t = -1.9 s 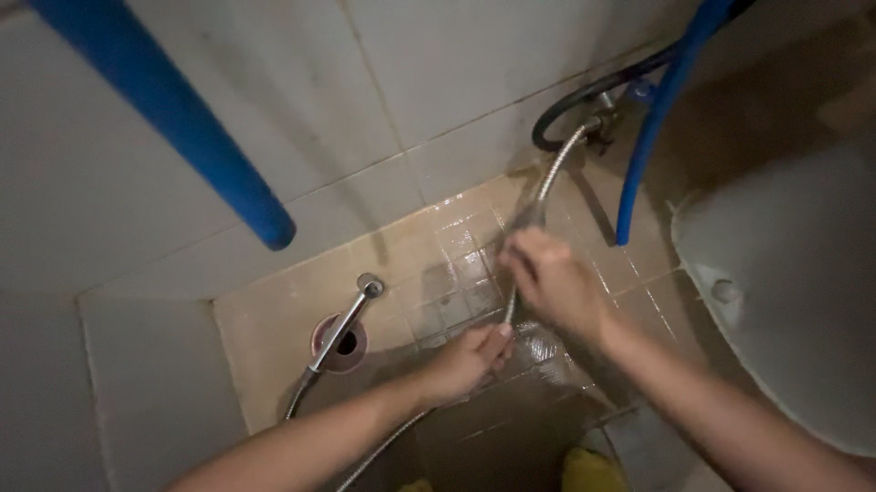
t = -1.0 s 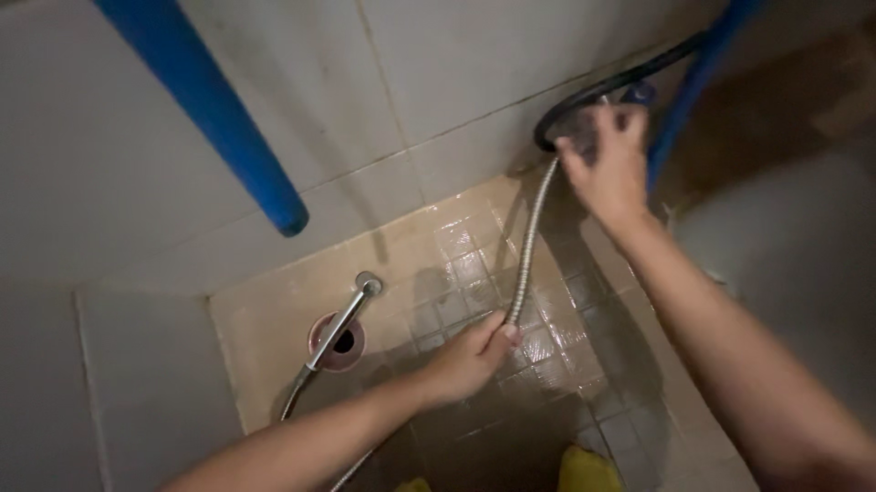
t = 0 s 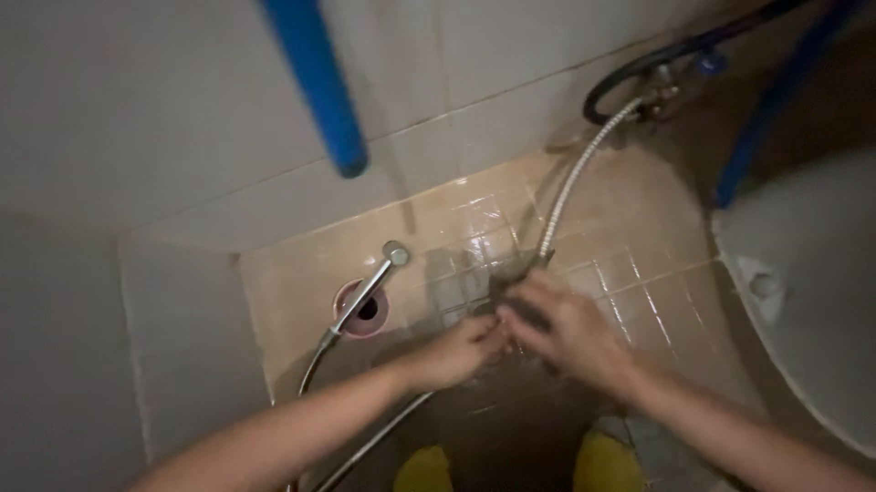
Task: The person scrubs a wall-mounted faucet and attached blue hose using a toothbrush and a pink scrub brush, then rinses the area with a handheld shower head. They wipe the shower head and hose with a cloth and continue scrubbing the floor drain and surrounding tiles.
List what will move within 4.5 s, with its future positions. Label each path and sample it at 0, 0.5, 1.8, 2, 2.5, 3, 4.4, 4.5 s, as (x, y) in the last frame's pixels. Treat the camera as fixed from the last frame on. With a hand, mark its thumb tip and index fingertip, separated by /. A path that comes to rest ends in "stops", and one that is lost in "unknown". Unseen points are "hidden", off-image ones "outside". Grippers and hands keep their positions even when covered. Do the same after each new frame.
chrome handheld shower head: (368, 288) (368, 288) (368, 288) (368, 288) (368, 288) (377, 291) (664, 182) (666, 206)
ribbed metal shower hose: (513, 303) (504, 314) (480, 331) (478, 327) (474, 329) (485, 336) (557, 274) (544, 284)
dark gray cloth: (516, 295) (497, 306) (526, 217) (498, 257) (476, 273) (511, 365) (651, 260) (651, 260)
left hand: (511, 333)/(507, 348) (498, 334)/(497, 353) (464, 365)/(459, 385) (470, 361)/(461, 381) (466, 364)/(462, 379) (389, 306)/(373, 292) (633, 100)/(624, 112) (625, 90)/(628, 99)
right hand: (518, 301)/(520, 286) (492, 317)/(493, 301) (549, 190)/(554, 183) (508, 270)/(502, 261) (508, 246)/(507, 240) (541, 358)/(537, 332) (633, 205)/(612, 170) (627, 248)/(593, 203)

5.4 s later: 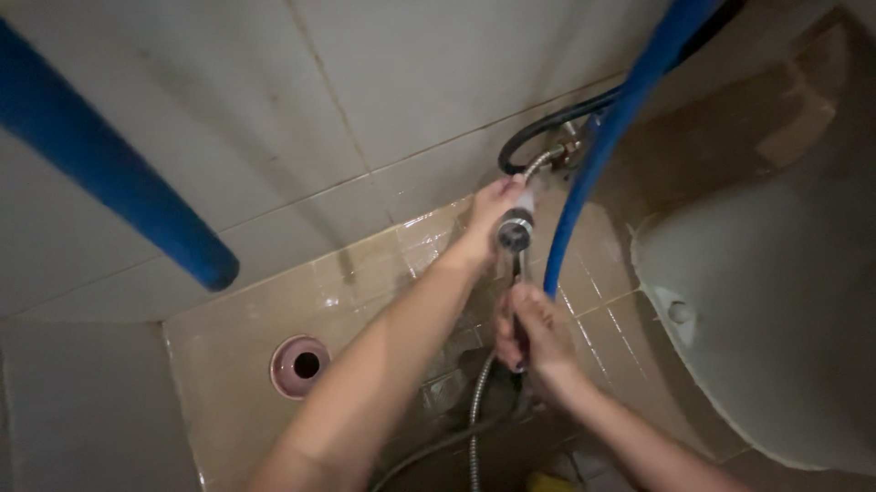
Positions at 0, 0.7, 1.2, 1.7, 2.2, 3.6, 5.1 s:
chrome handheld shower head: (517, 276) (541, 242) (529, 327) (494, 407) (408, 467) (500, 338) outside
ribbed metal shower hose: (487, 365) (502, 351) (508, 367) (459, 355) (364, 369) (366, 356) (335, 335)
left hand: (518, 176)/(529, 187) (517, 192)/(532, 195) (521, 244)/(541, 274) (466, 363)/(466, 365) (378, 352)/(395, 355) (356, 369)/(375, 369) (309, 340)/(346, 340)
right hand: (519, 290)/(505, 311) (556, 248)/(529, 277) (547, 325)/(524, 362) (521, 391)/(501, 437) (468, 417)/(457, 459) (530, 323)/(508, 368) (423, 465)/(429, 490)

